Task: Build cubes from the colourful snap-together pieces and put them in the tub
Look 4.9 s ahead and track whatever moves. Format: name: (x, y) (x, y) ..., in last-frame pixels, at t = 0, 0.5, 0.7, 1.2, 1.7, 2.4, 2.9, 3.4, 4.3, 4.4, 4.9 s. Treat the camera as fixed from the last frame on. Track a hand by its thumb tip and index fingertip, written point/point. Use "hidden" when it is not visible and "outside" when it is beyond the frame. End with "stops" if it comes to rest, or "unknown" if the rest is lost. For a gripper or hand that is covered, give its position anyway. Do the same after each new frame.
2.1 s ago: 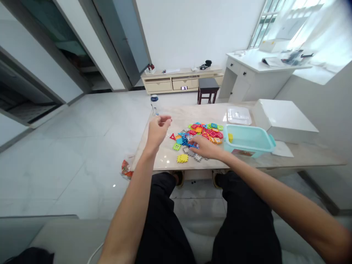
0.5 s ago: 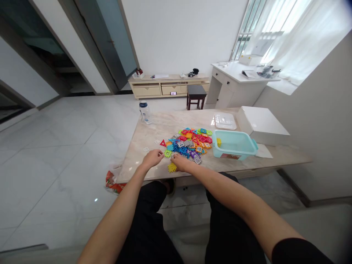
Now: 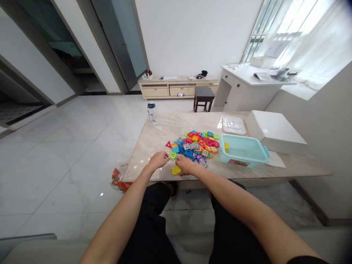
yellow snap-together block assembly: (176, 171) (176, 171) (176, 170) (175, 167) (195, 145) (228, 148) (225, 144) (222, 145) (228, 143) (227, 142) (219, 142)
left hand: (170, 158)/(169, 159) (171, 157)/(170, 158) (170, 157)/(169, 158) (169, 155)/(169, 157) (189, 138)/(197, 145) (227, 141)/(227, 151) (223, 145)/(218, 151) (221, 146)/(218, 152) (223, 145)/(221, 150) (223, 145)/(221, 150) (215, 141)/(212, 145)
right hand: (180, 175)/(178, 165) (181, 173)/(179, 163) (179, 175)/(177, 166) (177, 173)/(177, 164) (191, 151)/(191, 143) (219, 152)/(220, 143) (219, 151)/(219, 139) (219, 150)/(217, 139) (222, 148)/(222, 136) (222, 149)/(222, 136) (221, 144)/(218, 145)

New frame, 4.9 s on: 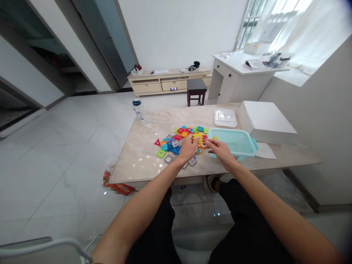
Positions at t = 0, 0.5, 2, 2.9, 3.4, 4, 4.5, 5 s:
yellow snap-together block assembly: (199, 139) (200, 143) (201, 143) (201, 146) (202, 146) (198, 142) (202, 141) (202, 141)
left hand: (197, 137)/(194, 142) (201, 141)/(195, 146) (203, 142)/(199, 145) (207, 144)/(199, 149) (208, 147)/(199, 151) (201, 142)/(199, 141) (204, 143)/(203, 142) (204, 142)/(203, 142)
right hand: (203, 141)/(202, 142) (202, 144)/(202, 144) (205, 144)/(203, 144) (199, 153)/(198, 141) (200, 152)/(197, 142) (206, 140)/(204, 137) stops

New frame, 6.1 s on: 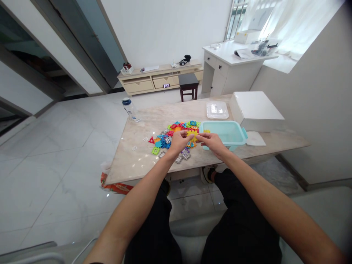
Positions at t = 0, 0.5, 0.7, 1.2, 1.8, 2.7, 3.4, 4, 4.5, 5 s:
yellow snap-together block assembly: (193, 136) (193, 137) (195, 135) (209, 127) (212, 129) (208, 132) stops
left hand: (196, 135)/(191, 137) (197, 136)/(192, 137) (198, 136)/(192, 138) (192, 130)/(192, 133) (194, 135)/(195, 136) (193, 135)/(194, 136) (191, 135)/(193, 135) (168, 134)/(170, 134) (159, 149)/(159, 150) (161, 147)/(162, 149)
right hand: (195, 136)/(195, 137) (195, 138)/(194, 139) (196, 137)/(196, 139) (212, 129)/(212, 129) (215, 130)/(218, 131) (210, 133)/(212, 134) (210, 131)/(213, 132) (206, 122)/(204, 124) (186, 155)/(187, 152) (186, 159)/(188, 154)

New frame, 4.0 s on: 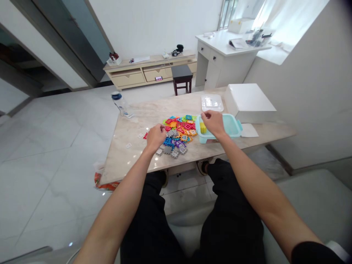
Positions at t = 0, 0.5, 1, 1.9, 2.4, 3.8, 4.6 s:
grey square snap piece: (183, 149) (183, 149) (183, 149) (168, 143) (159, 143) hidden (158, 144)
grey square snap piece: (175, 153) (175, 153) (175, 153) (175, 153) (175, 153) (177, 154) (170, 135)
left hand: (164, 130)/(166, 129) (155, 146)/(156, 146) (157, 143)/(159, 145) (167, 147)/(166, 147) (162, 148)/(161, 150) (153, 148)/(154, 150) (161, 139)/(164, 143)
right hand: (203, 116)/(201, 118) (183, 150)/(184, 147) (184, 154)/(185, 149) (168, 149)/(174, 149) (166, 150)/(159, 144) (179, 159)/(175, 152) (169, 141)/(173, 135)

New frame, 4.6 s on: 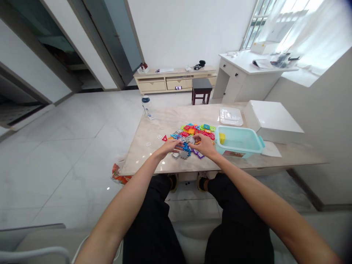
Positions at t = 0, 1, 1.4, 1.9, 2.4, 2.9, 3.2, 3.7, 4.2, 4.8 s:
grey square snap piece: (179, 146) (182, 141) (184, 144) (183, 144) (183, 145) (184, 141) (185, 138) (186, 139) (186, 139) (186, 143)
grey square snap piece: (191, 139) (189, 138) (188, 143) (187, 145) (187, 146) (189, 142) (191, 138) (191, 139) (190, 140) (190, 144)
left hand: (183, 141)/(184, 146) (181, 137)/(182, 140) (184, 137)/(183, 143) (191, 146)/(182, 151) (189, 150)/(185, 151) (190, 141)/(183, 147) (189, 140)/(184, 145) (189, 141)/(185, 145) stops
right hand: (189, 145)/(193, 139) (187, 144)/(190, 137) (187, 149)/(184, 140) (187, 150)/(182, 141) (187, 150)/(180, 143) (190, 146)/(183, 135) (190, 142)/(187, 134) (192, 139)/(189, 140) (190, 140)/(189, 141) (184, 149)/(183, 141)

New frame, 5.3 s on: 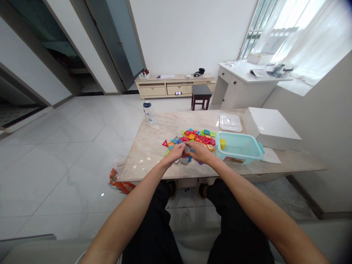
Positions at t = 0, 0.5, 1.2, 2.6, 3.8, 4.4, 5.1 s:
grey square snap piece: (186, 149) (185, 149) (186, 144) (182, 138) (184, 140) (184, 141) (186, 144)
grey square snap piece: (189, 150) (188, 149) (191, 145) (186, 138) (188, 140) (188, 141) (191, 145)
left hand: (188, 145)/(188, 150) (187, 147)/(187, 152) (190, 143)/(189, 144) (185, 136)/(184, 137) (187, 142)/(186, 140) (188, 143)/(185, 145) (187, 140)/(187, 145)
right hand: (186, 153)/(183, 146) (186, 152)/(184, 144) (186, 150)/(186, 139) (186, 137)/(186, 135) (189, 140)/(188, 139) (188, 141)/(187, 139) (185, 149)/(184, 139)

